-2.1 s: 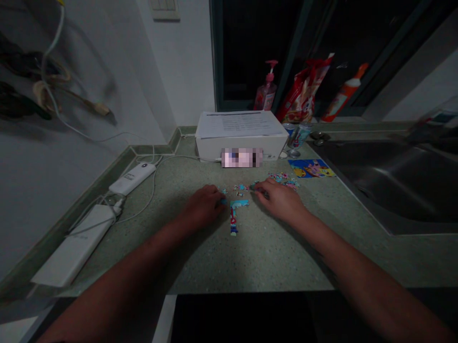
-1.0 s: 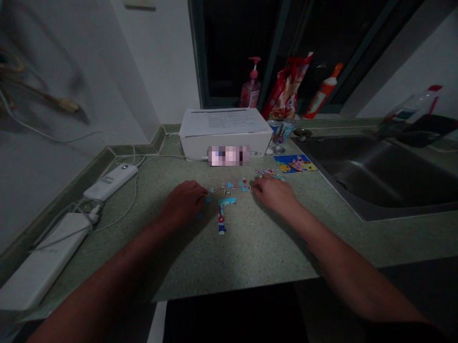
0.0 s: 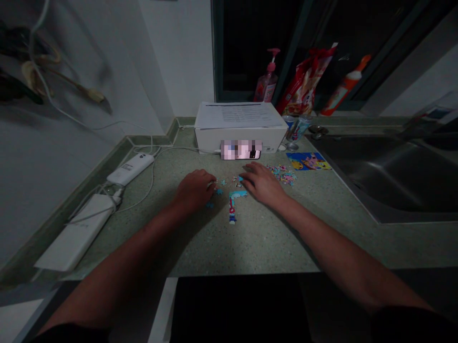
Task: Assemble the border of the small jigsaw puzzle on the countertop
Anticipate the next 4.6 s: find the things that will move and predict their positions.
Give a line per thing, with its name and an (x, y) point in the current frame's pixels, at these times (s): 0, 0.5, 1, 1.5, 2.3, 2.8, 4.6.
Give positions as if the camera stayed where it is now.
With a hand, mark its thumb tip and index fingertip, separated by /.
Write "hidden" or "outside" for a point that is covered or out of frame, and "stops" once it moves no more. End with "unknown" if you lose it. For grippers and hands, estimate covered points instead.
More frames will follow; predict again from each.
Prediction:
small turquoise puzzle piece: (213, 183) (210, 182) (206, 182) stops
left hand: (214, 184)/(215, 184) (212, 183)/(213, 183) (207, 180)/(210, 181) (201, 181)/(203, 184) (204, 191)/(209, 191) (191, 188)/(193, 191) (215, 188)/(219, 192)
right hand: (243, 180)/(240, 177) (246, 180)/(241, 177) (242, 186)/(239, 185) (243, 184)/(238, 184) (251, 183)/(245, 182) (255, 184)/(248, 180) (263, 181)/(254, 180)

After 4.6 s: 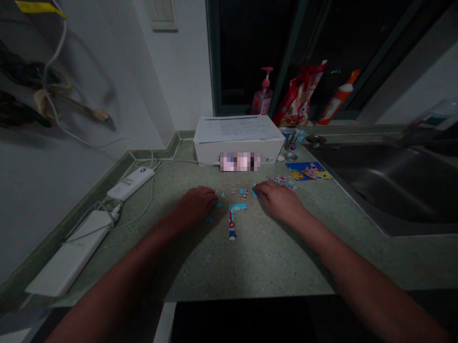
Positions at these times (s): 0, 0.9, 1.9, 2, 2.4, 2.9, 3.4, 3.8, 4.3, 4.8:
left hand: (214, 201)/(219, 204) (218, 208)/(227, 204) (219, 208)/(227, 207) (219, 208)/(227, 207) (218, 206)/(225, 207) (214, 201)/(218, 202) (207, 191)/(210, 194) (197, 184)/(200, 186) (199, 192)/(203, 192) (201, 192)/(204, 192)
right hand: (263, 193)/(254, 191) (277, 191)/(262, 181) (265, 194)/(255, 191) (262, 194)/(254, 192) (254, 197)/(245, 195) (251, 194)/(245, 191) (247, 195)/(242, 190) (254, 193)/(248, 188) (253, 193)/(247, 188) (256, 190)/(249, 185)

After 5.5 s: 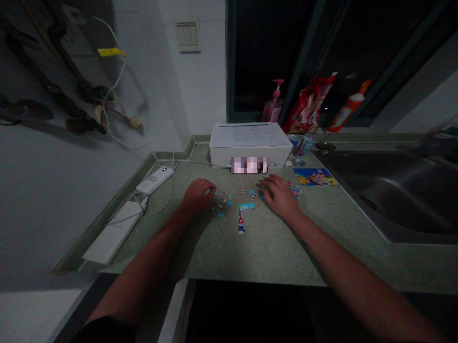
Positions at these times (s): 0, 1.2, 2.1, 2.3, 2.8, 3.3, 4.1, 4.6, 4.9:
small turquoise puzzle piece: (220, 215) (220, 208) (242, 209) (245, 206) (258, 200) (257, 205) (241, 210) (240, 209) hidden
left hand: (213, 190)/(215, 191) (225, 211)/(226, 211) (236, 210)/(238, 211) (235, 205)/(235, 205) (243, 223)/(247, 215) (243, 225)/(248, 216) (237, 207)/(234, 207) (237, 209)/(233, 208) (220, 199)/(222, 198)
right hand: (263, 189)/(258, 185) (258, 196)/(250, 193) (243, 214)/(237, 207) (248, 208)/(242, 201) (260, 203)/(255, 199) (260, 206)/(254, 204) (241, 213)/(236, 208) (243, 213)/(238, 207) (244, 211)/(239, 203)

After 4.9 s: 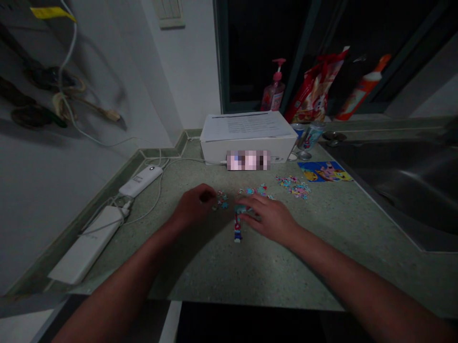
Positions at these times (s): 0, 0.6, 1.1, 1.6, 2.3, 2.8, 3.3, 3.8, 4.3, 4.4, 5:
small turquoise puzzle piece: hidden hidden hidden (239, 210) (241, 212) (240, 213) (223, 197) (203, 191) (196, 190) stops
left hand: (214, 201)/(215, 200) (220, 207)/(223, 203) (225, 207)/(227, 209) (235, 209)/(237, 213) (239, 216)/(237, 217) (237, 217)/(236, 215) (215, 201)/(218, 197) (195, 192)/(201, 189) (195, 192)/(199, 188) (194, 192)/(198, 190) (190, 193)/(195, 190)
right hand: (241, 215)/(235, 205) (257, 198)/(250, 194) (259, 196)/(251, 192) (244, 213)/(240, 209) (250, 214)/(248, 216) (247, 214)/(242, 213) (252, 205)/(245, 200) (256, 202)/(251, 199) stops

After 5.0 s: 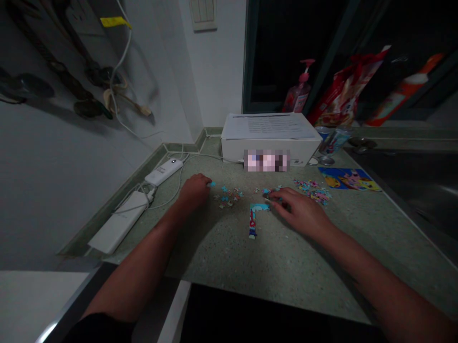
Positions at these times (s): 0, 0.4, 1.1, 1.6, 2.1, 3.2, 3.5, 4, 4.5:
left hand: (207, 187)/(211, 184) (209, 189)/(213, 187) (219, 190)/(223, 188) (222, 191)/(227, 189) (227, 194)/(229, 193) (229, 194)/(230, 195) stops
right hand: (273, 202)/(266, 199) (273, 201)/(267, 199) (275, 199)/(269, 197) (289, 195)/(282, 195) (288, 200)/(280, 198) (293, 200)/(280, 194) (293, 199)/(280, 191) (292, 195)/(278, 185) (290, 197)/(274, 186)

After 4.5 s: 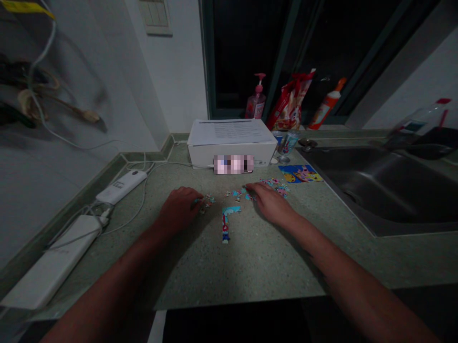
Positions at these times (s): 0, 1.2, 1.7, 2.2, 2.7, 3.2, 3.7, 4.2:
light blue puzzle edge piece: (248, 197) (241, 195) (224, 210) (227, 210) (245, 205) (244, 209) (242, 209) (239, 203)
left hand: (201, 201)/(204, 203) (210, 208)/(215, 207) (223, 215)/(221, 215) (223, 212)/(220, 211) (227, 227)/(232, 218) (231, 239)/(235, 224) stops
right hand: (258, 197)/(244, 187) (243, 195)/(239, 196) (227, 214)/(224, 212) (230, 215)/(226, 209) (249, 207)/(244, 204) (247, 211)/(242, 207) (246, 210)/(242, 208) (246, 206)/(243, 209)

